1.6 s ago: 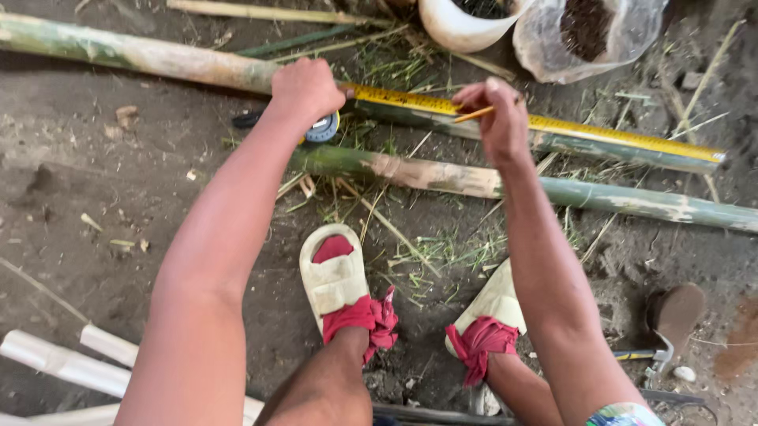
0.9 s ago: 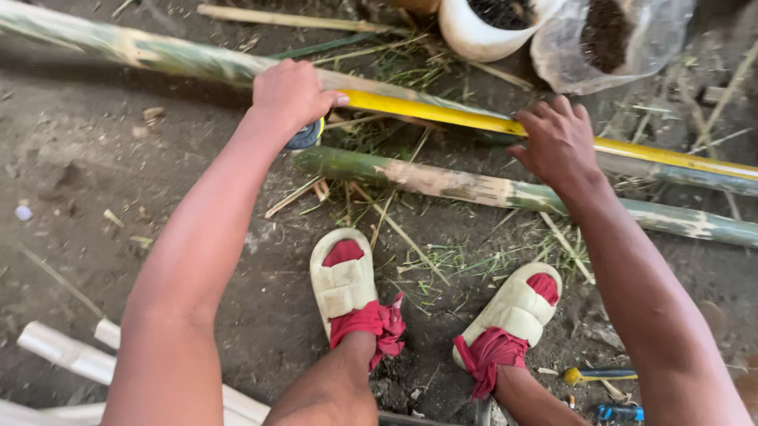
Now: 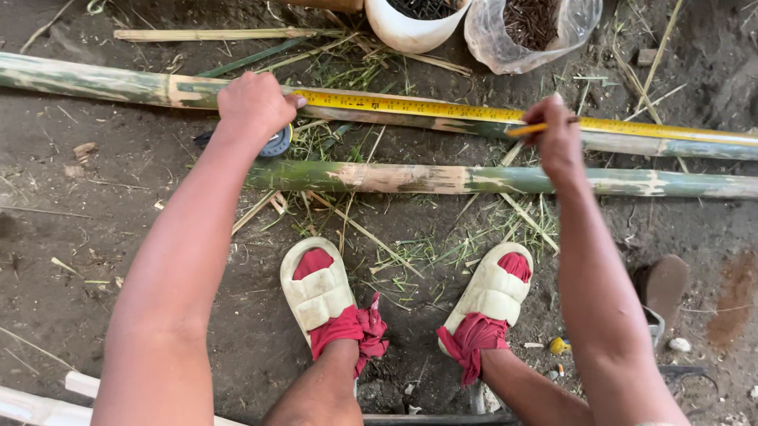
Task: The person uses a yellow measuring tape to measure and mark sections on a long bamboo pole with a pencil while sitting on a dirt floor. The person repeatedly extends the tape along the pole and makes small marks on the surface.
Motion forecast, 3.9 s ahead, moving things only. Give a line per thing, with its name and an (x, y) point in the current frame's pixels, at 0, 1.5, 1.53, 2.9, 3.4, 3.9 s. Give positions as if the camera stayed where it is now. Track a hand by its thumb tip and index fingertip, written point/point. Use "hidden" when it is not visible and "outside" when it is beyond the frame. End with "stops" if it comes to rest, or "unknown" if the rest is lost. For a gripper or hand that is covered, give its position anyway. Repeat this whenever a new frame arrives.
yellow measuring tape with black case: (275, 140) (277, 135) (277, 136) (247, 132) (278, 135) (277, 135)
orange pencil: (541, 127) (453, 119) (454, 117) hidden (471, 118) (446, 117)
long green bamboo pole: (391, 114) (391, 114) (391, 114) (346, 106) (378, 110) (378, 110)
left hand: (304, 103)/(271, 105) (310, 90)/(274, 97) (310, 90)/(274, 96) (286, 102)/(259, 100) (311, 98)/(281, 99) (310, 93)/(276, 100)
right hand: (554, 94)/(527, 119) (438, 114)/(444, 115) (438, 115)/(444, 115) (448, 134)/(457, 98) (479, 89)/(463, 108) (436, 115)/(441, 116)

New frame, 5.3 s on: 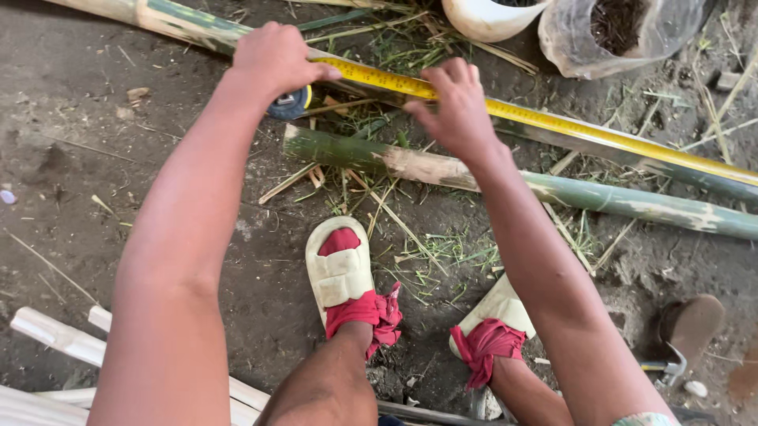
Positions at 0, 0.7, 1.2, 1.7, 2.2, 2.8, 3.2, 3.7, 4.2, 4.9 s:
yellow measuring tape with black case: (290, 102) (297, 109) (307, 103) (309, 101) (310, 100) (310, 102) (287, 88) (307, 98) (342, 118) (355, 117)
orange pencil: hidden hidden (547, 124) (501, 116) (497, 121) (488, 127) hidden hidden hidden (510, 126)
long green bamboo pole: (409, 95) (415, 87) (441, 91) (441, 91) (441, 91) (441, 91) (441, 91) (400, 85) (439, 112) (431, 108)
left hand: (336, 80)/(296, 65) (340, 72)/(307, 65) (347, 67)/(319, 68) (349, 66)/(319, 61) (348, 64)/(314, 65) (354, 62)/(319, 59) (329, 54)/(294, 51) (354, 67)/(314, 62) (387, 90)/(349, 85) (392, 79)/(358, 72)
right hand: (413, 106)/(427, 74) (536, 145)/(544, 113) (549, 100)/(532, 116) (487, 110)/(494, 111) (484, 116)/(489, 119) (483, 120)/(484, 122) (445, 87)/(446, 65) (442, 117)/(465, 94) (550, 120)/(556, 120) (496, 120)/(503, 122)

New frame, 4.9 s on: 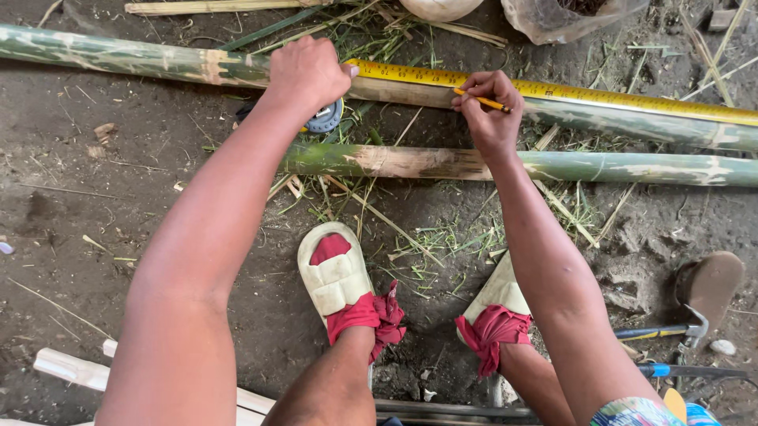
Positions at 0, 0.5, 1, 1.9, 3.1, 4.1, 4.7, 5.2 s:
yellow measuring tape with black case: (324, 115) (322, 110) (310, 120) (255, 117) (313, 122) (240, 111) (271, 120) (296, 120)
orange pencil: (482, 99) (479, 100) (480, 103) hidden (462, 108) hidden hidden (496, 105)
long green bamboo pole: (397, 92) (397, 92) (397, 92) (350, 95) (399, 103) (367, 93) (400, 95) (422, 103)
left hand: (354, 70)/(320, 68) (357, 68)/(323, 69) (352, 82)/(311, 86) (292, 84)/(251, 82) (346, 82)/(311, 77) (286, 81)/(247, 86) (312, 87)/(275, 78) (336, 82)/(297, 86)
right hand: (466, 95)/(473, 96) (467, 100)/(470, 102) (469, 99)/(470, 97) (408, 117)/(425, 91) (441, 108)/(452, 107) (341, 113)/(351, 67) (496, 128)/(503, 94) (513, 75)/(488, 101)

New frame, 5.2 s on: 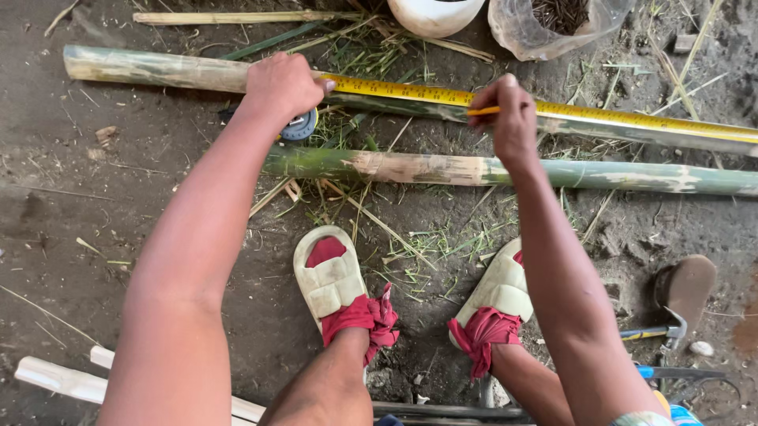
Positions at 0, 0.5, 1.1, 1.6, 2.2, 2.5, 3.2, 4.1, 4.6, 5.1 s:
yellow measuring tape with black case: (298, 123) (299, 123) (300, 123) (296, 124) (216, 121) (251, 125) (270, 127) (274, 126) (191, 108) (204, 111)
orange pencil: (490, 110) (466, 114) (468, 114) (478, 103) hidden hidden (461, 109) (455, 111) (473, 101) (462, 100)
long green bamboo pole: (420, 106) (420, 106) (420, 106) (420, 106) (430, 103) (520, 114) (561, 109) stops
left hand: (337, 87)/(299, 91) (339, 87)/(296, 100) (342, 87)/(298, 98) (336, 90)/(296, 77) (258, 85)/(229, 82) (293, 92)/(262, 88) (308, 89)/(271, 96) (312, 86)/(271, 94) (231, 77)/(187, 69) (220, 78)/(178, 65)
right hand: (506, 82)/(483, 107) (451, 110)/(457, 110) (454, 108)/(458, 110) (470, 92)/(468, 91) (360, 114)/(363, 76) (471, 129)/(475, 90) (448, 106)/(455, 104) (443, 107)/(449, 107) (455, 100)/(461, 102) (449, 95)/(456, 95)

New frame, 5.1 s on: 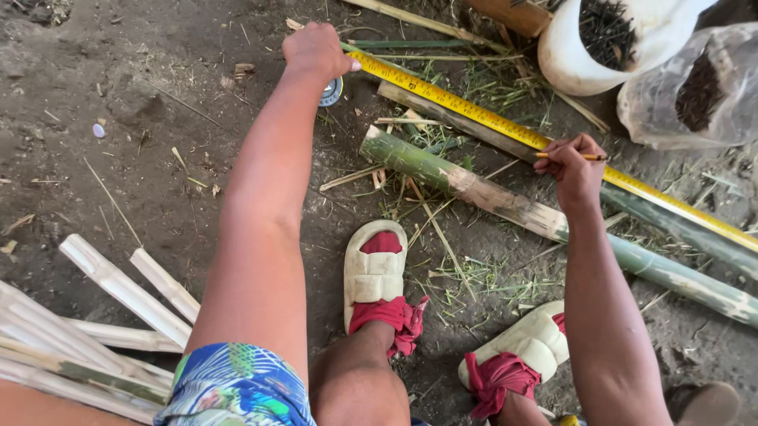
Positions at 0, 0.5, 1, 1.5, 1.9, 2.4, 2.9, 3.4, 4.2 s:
yellow measuring tape with black case: (329, 90) (337, 153) (415, 313) (535, 397) (498, 377) (469, 352) (420, 301) (487, 233) (574, 171)
orange pencil: (570, 156) (590, 256) hidden hidden hidden hidden hidden hidden hidden
left hand: (358, 67)/(326, 45) (384, 156)/(352, 140) (506, 389)/(459, 361) outside outside/(536, 405) (515, 387)/(493, 367) (445, 261)/(429, 272) (402, 159)/(397, 171) (379, 87)/(372, 87)
right hand: (558, 148)/(566, 151) (625, 231)/(608, 234) outside/(757, 364) outside (671, 398)/(660, 401) (636, 362)/(621, 354) (458, 303)/(441, 298) (479, 222)/(480, 223) (553, 167)/(575, 173)

